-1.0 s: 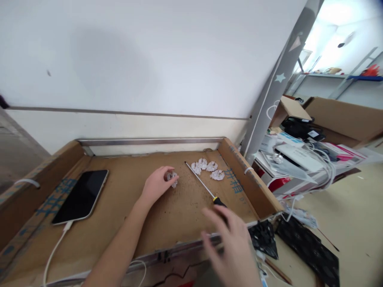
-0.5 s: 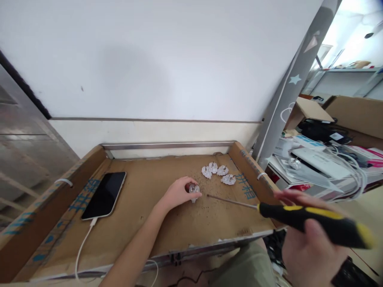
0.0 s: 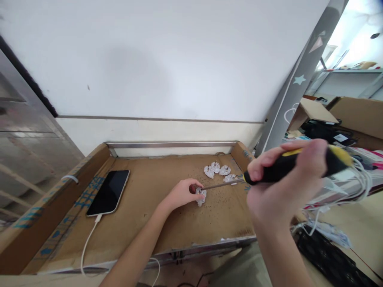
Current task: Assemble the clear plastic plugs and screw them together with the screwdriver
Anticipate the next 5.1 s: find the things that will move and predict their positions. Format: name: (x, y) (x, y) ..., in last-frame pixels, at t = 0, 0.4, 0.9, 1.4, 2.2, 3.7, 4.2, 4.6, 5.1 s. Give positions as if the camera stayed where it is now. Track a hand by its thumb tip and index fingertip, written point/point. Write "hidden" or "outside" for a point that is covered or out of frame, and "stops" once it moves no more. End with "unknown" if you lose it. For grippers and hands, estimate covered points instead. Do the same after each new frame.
black and yellow screwdriver: (251, 177) (238, 168) (223, 151) (212, 152) (220, 152) (218, 158) (216, 152) (215, 154) (220, 155)
right hand: (322, 138)/(291, 154) (265, 129)/(257, 144) (220, 113)/(225, 130) (201, 132)/(208, 143) (257, 66)/(247, 117) (214, 147)/(205, 133) (220, 142)/(213, 139) (220, 147)/(213, 141) unknown

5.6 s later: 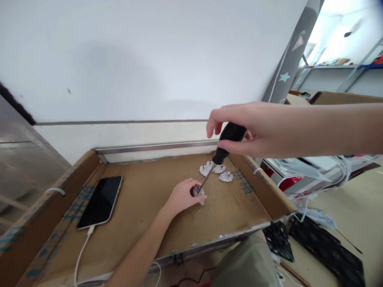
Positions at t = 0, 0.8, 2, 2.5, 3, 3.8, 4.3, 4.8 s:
right hand: (222, 148)/(212, 138) (232, 144)/(221, 131) (244, 146)/(221, 138) unknown

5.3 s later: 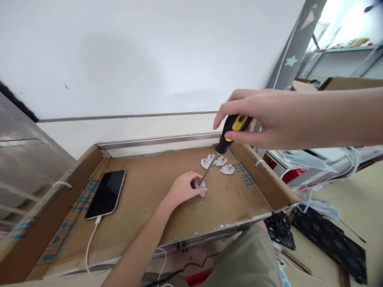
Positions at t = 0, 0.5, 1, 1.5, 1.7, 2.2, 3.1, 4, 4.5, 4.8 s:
black and yellow screwdriver: (222, 147) (226, 147) (227, 145) (221, 146) (215, 147) (216, 148) (216, 147) (220, 150) (225, 147) (233, 152)
right hand: (230, 135)/(215, 127) (228, 128)/(223, 132) (248, 133)/(230, 128) (234, 136)/(218, 130) (229, 137)/(212, 130) (230, 140)/(210, 130) (227, 139)/(208, 130) (228, 137)/(212, 128) (238, 128)/(225, 114) (254, 131)/(233, 117)

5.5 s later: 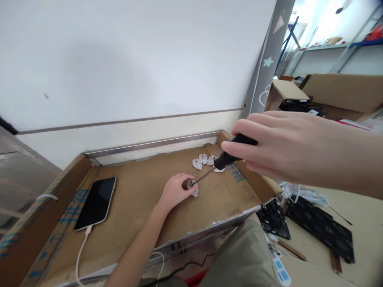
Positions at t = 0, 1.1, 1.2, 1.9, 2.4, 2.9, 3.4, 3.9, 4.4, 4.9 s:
black and yellow screwdriver: (221, 162) (240, 149) (236, 163) (216, 181) stops
clear plastic plug body: (193, 187) (192, 187) (192, 187) (190, 187) (192, 173) (190, 175) (196, 170) (191, 175) (188, 174) (187, 173)
left hand: (196, 186)/(195, 180) (178, 170)/(179, 169) (174, 169)/(175, 167) (174, 170)/(176, 169) (174, 171)/(176, 169) (180, 179)/(183, 171) (195, 186)/(193, 169) (190, 183)/(191, 170) (188, 181)/(188, 169) (188, 182)/(188, 167)
right hand: (250, 158)/(237, 154) (267, 153)/(262, 134) (259, 176)/(256, 158) (191, 193)/(188, 178) (188, 175)/(192, 165) (187, 176)/(191, 169) (191, 173)/(198, 164) (189, 176)/(191, 169) stops

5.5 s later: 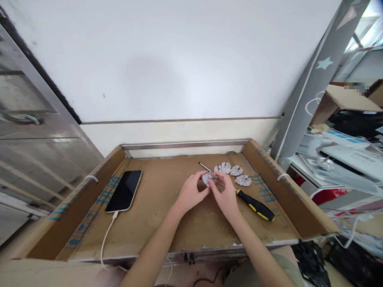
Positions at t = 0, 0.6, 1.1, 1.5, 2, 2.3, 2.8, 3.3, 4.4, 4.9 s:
black and yellow screwdriver: (241, 194) (241, 194) (241, 194) (241, 194) (241, 194) (241, 194) (239, 194) (254, 175) (266, 173) (259, 166)
clear plastic plug body: (208, 179) (208, 195) (208, 195) (208, 195) (208, 195) (208, 195) (206, 190) (214, 198) stops
clear plastic plug cover: hidden (216, 177) (212, 177) (210, 179) (212, 179) (213, 178) (220, 199) hidden hidden hidden
left hand: (209, 186)/(209, 174) (208, 189)/(212, 188) (208, 184)/(208, 181) (208, 184)/(209, 182) (209, 184)/(209, 181) (205, 181)/(205, 181) (215, 192)/(216, 187) (222, 203)/(220, 198) stops
right hand: (211, 181)/(214, 173) (215, 179)/(215, 171) (213, 180)/(212, 173) (212, 181)/(212, 179) (214, 178)/(215, 174) (216, 178)/(215, 174) (233, 199)/(234, 190) (278, 179)/(286, 167) (321, 131)/(312, 133) (270, 131)/(280, 137)

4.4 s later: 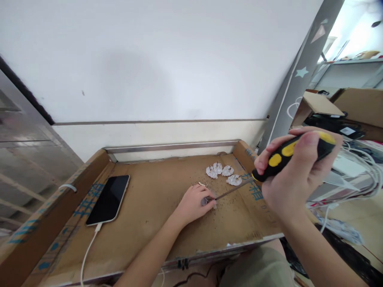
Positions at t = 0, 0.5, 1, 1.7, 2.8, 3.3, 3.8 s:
black and yellow screwdriver: (259, 174) (252, 168) (247, 163) (243, 161) (248, 173) (238, 170) (223, 164)
right hand: (309, 134)/(299, 136) (262, 134)/(271, 139) (243, 138)/(259, 121) (240, 132)/(251, 122) (269, 112)/(276, 132) (230, 130)/(227, 122) (212, 135)/(213, 133)

